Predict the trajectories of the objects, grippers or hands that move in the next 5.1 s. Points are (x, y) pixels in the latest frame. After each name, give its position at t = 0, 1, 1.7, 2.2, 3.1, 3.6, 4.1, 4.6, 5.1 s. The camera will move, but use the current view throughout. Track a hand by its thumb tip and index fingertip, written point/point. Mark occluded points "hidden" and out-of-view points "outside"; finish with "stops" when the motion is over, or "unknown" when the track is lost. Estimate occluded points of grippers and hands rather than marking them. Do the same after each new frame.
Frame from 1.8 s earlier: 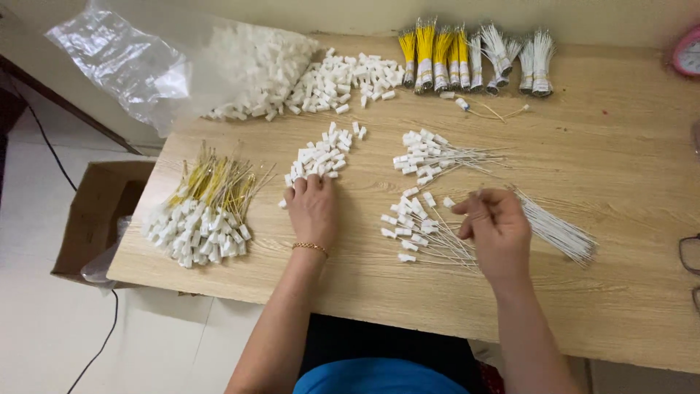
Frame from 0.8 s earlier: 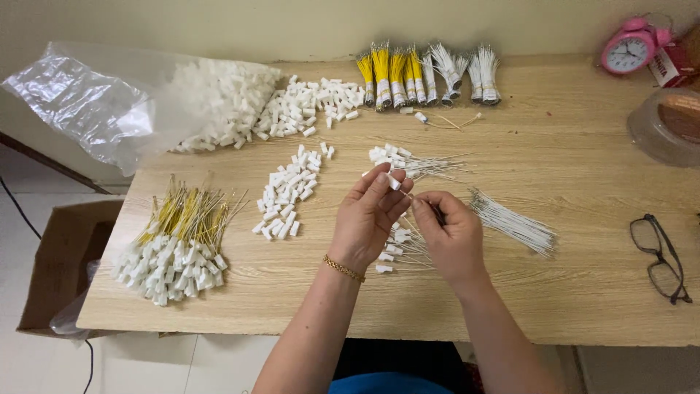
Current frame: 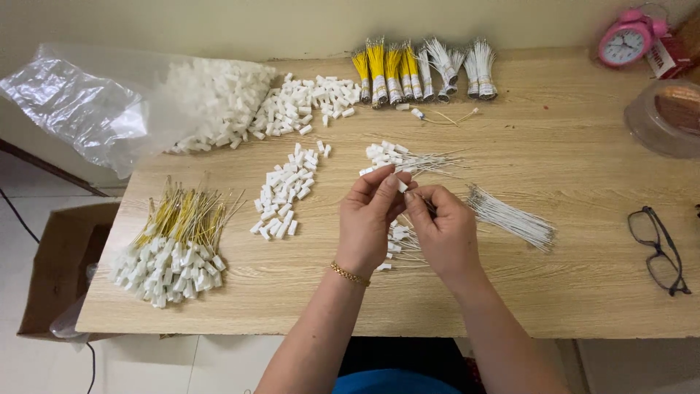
small white plastic connector: (401, 186) (390, 194) (400, 206) hidden hidden hidden hidden hidden hidden
small white plastic connector: hidden hidden hidden (371, 203) (380, 202) (384, 203) (386, 202) (391, 204) (390, 198)
thin white wire: hidden hidden (413, 198) (395, 205) (392, 207) (394, 206) (396, 202) (400, 203) (406, 198)
left hand: (392, 179)/(391, 167) (364, 197)/(355, 179) (341, 221)/(337, 212) (378, 209)/(373, 191) (371, 199)/(378, 186) (374, 198)/(379, 187) (375, 197)/(378, 186) (382, 199)/(384, 189) (387, 195)/(385, 186)
right hand: (412, 194)/(408, 201) (407, 204)/(405, 207) (413, 204)/(415, 195) (398, 211)/(397, 206) (399, 212)/(399, 212) (399, 213)/(399, 215) (405, 205)/(399, 197) (405, 207)/(406, 193) (405, 202)/(404, 191)

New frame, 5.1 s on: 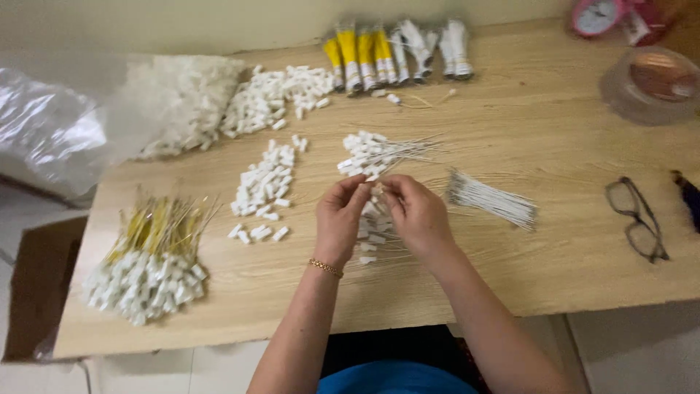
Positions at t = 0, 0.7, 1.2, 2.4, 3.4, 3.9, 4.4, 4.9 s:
bunch of white wires with metal tips: (491, 199) (476, 189) (488, 185) (491, 181) (608, 139) (510, 189) (423, 201) (393, 228)
pile of white wires with connectors attached: (375, 229) (384, 216) (376, 178) (380, 177) (366, 183) stops
small white plastic connector: (372, 188) (399, 198) (399, 198) hidden hidden hidden hidden hidden
thin white wire: (382, 190) (440, 188) (440, 188) hidden hidden hidden hidden hidden
left hand: (367, 186)/(365, 176) (406, 253)/(402, 215) (395, 195)/(386, 173) (389, 174)/(394, 158) (515, 237)/(506, 185) (467, 157)/(461, 127) (354, 185)/(367, 171) (286, 233)/(283, 225)
right hand: (386, 192)/(383, 181) (468, 200)/(478, 181) (487, 190)/(493, 185) (489, 187)/(497, 184) (600, 149)/(590, 152) (518, 199)/(511, 212) (423, 209)/(414, 207) (385, 236)/(393, 241)

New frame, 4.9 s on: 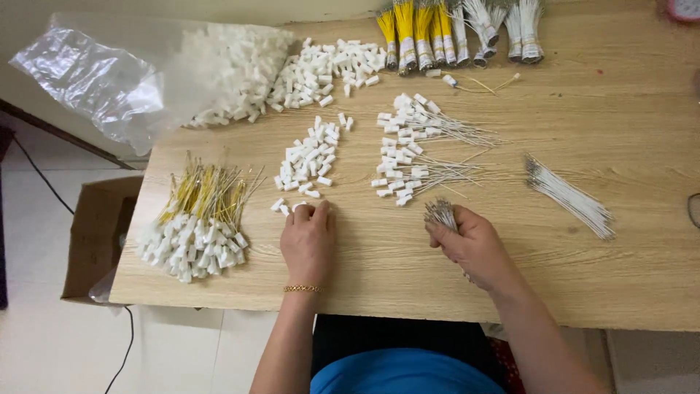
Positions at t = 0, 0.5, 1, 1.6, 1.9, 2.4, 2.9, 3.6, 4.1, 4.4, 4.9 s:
bunch of white wires with metal tips: (444, 218) (445, 196) (455, 196) (465, 198) (478, 190) (475, 200) (469, 204) (468, 205) (468, 205) (459, 202) (448, 198)
left hand: (327, 211)/(325, 203) (407, 199)/(415, 187) (419, 195)/(422, 194) (428, 192)/(432, 192) (428, 192)/(431, 192) (413, 187)/(420, 176) (412, 182)/(417, 180) (407, 186)/(413, 178) (412, 182)/(417, 176) (415, 187)/(417, 182) (415, 183)/(413, 182)
right hand: (431, 224)/(438, 231) (437, 196)/(430, 211) (445, 194)/(443, 219) (442, 203)/(447, 203) (456, 190)/(458, 206) (449, 195)/(457, 209) (443, 199)/(449, 206) (446, 205)/(450, 211) (449, 206)/(455, 214) (436, 199)/(445, 204) (437, 197)/(439, 199)

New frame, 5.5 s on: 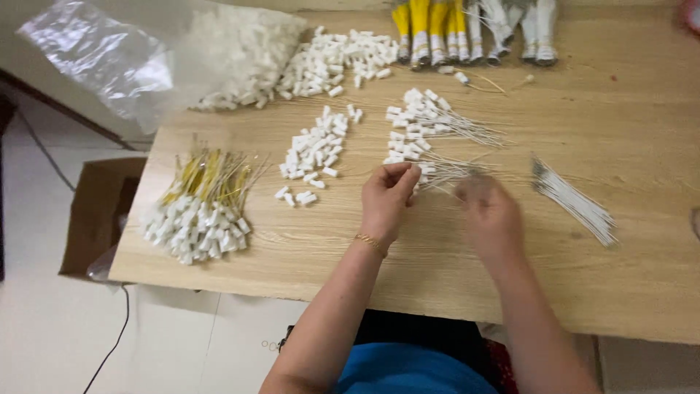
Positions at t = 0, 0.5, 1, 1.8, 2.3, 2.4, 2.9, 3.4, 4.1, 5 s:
bunch of white wires with metal tips: (478, 186) (507, 184) (462, 193) (475, 203) (462, 206) (461, 208) (461, 208) (451, 207) (449, 201) (495, 185)
left hand: (420, 168)/(411, 168) (334, 169)/(337, 161) (382, 188)/(380, 168) (413, 182)/(411, 175) (414, 184)/(415, 173) (415, 183)/(415, 173) (414, 184)/(413, 174) (416, 186)/(413, 177) (426, 187)/(421, 180) (321, 188)/(318, 183)
right hand: (470, 188)/(463, 190) (491, 179)/(492, 182) (442, 198)/(444, 206) (451, 202)/(452, 203) (448, 207)/(452, 203) (448, 207)/(454, 202) (446, 208)/(453, 201) (437, 207)/(442, 196) (443, 203)/(444, 196) (474, 182)/(474, 192)

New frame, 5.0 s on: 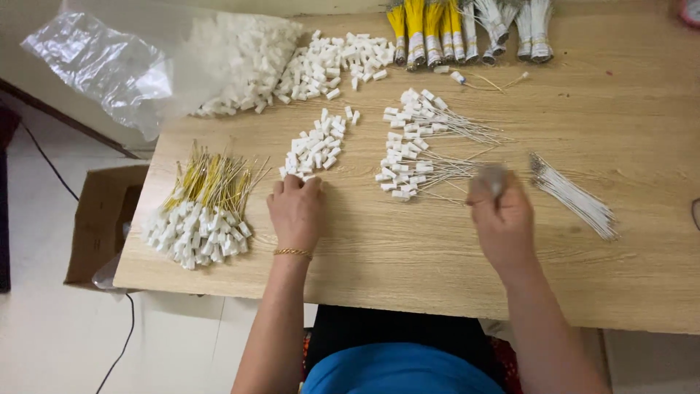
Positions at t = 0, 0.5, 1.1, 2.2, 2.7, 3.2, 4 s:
bunch of white wires with metal tips: (494, 183) (478, 187) (470, 202) (452, 214) (452, 206) (526, 181) (472, 196)
left hand: (321, 191)/(318, 186) (321, 188)/(321, 184) (421, 204)/(419, 190) (418, 192)/(424, 183) (424, 186)/(425, 177) (391, 182)/(385, 165) (382, 196)/(378, 181)
right hand: (474, 181)/(474, 191) (454, 198)/(454, 195) (442, 204)/(450, 203) (436, 212)/(445, 206) (442, 204)/(447, 200) (509, 173)/(499, 174) (453, 198)/(457, 207)

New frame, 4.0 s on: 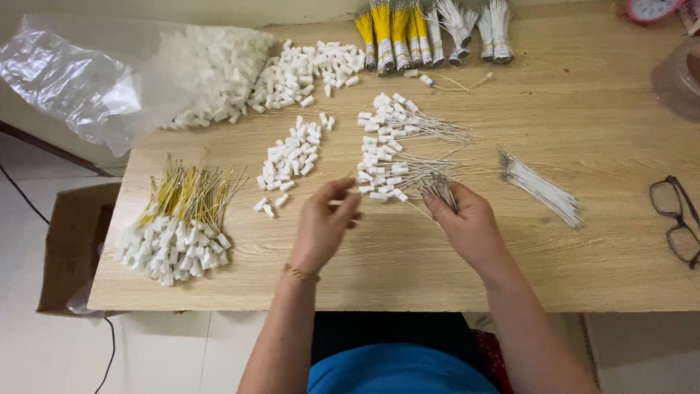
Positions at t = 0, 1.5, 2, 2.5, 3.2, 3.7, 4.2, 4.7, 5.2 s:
bunch of white wires with metal tips: (443, 193) (442, 197) (435, 202) (429, 198) (421, 202) (495, 173) (448, 179) (440, 194) (427, 213)
left hand: (358, 198)/(354, 184) (392, 180)/(397, 174) (395, 180)/(397, 181) (398, 180)/(397, 183) (400, 182)/(397, 187) (394, 173)/(381, 172) (281, 206)/(279, 203) (339, 199)/(341, 189) (392, 214)/(392, 204)
right hand: (426, 195)/(430, 203) (424, 198)/(431, 202) (419, 201)/(430, 203) (420, 205)/(427, 203) (416, 209)/(420, 200) (473, 170)/(463, 169) (440, 183)/(439, 198) (429, 201)/(428, 213) (409, 217)/(417, 228)

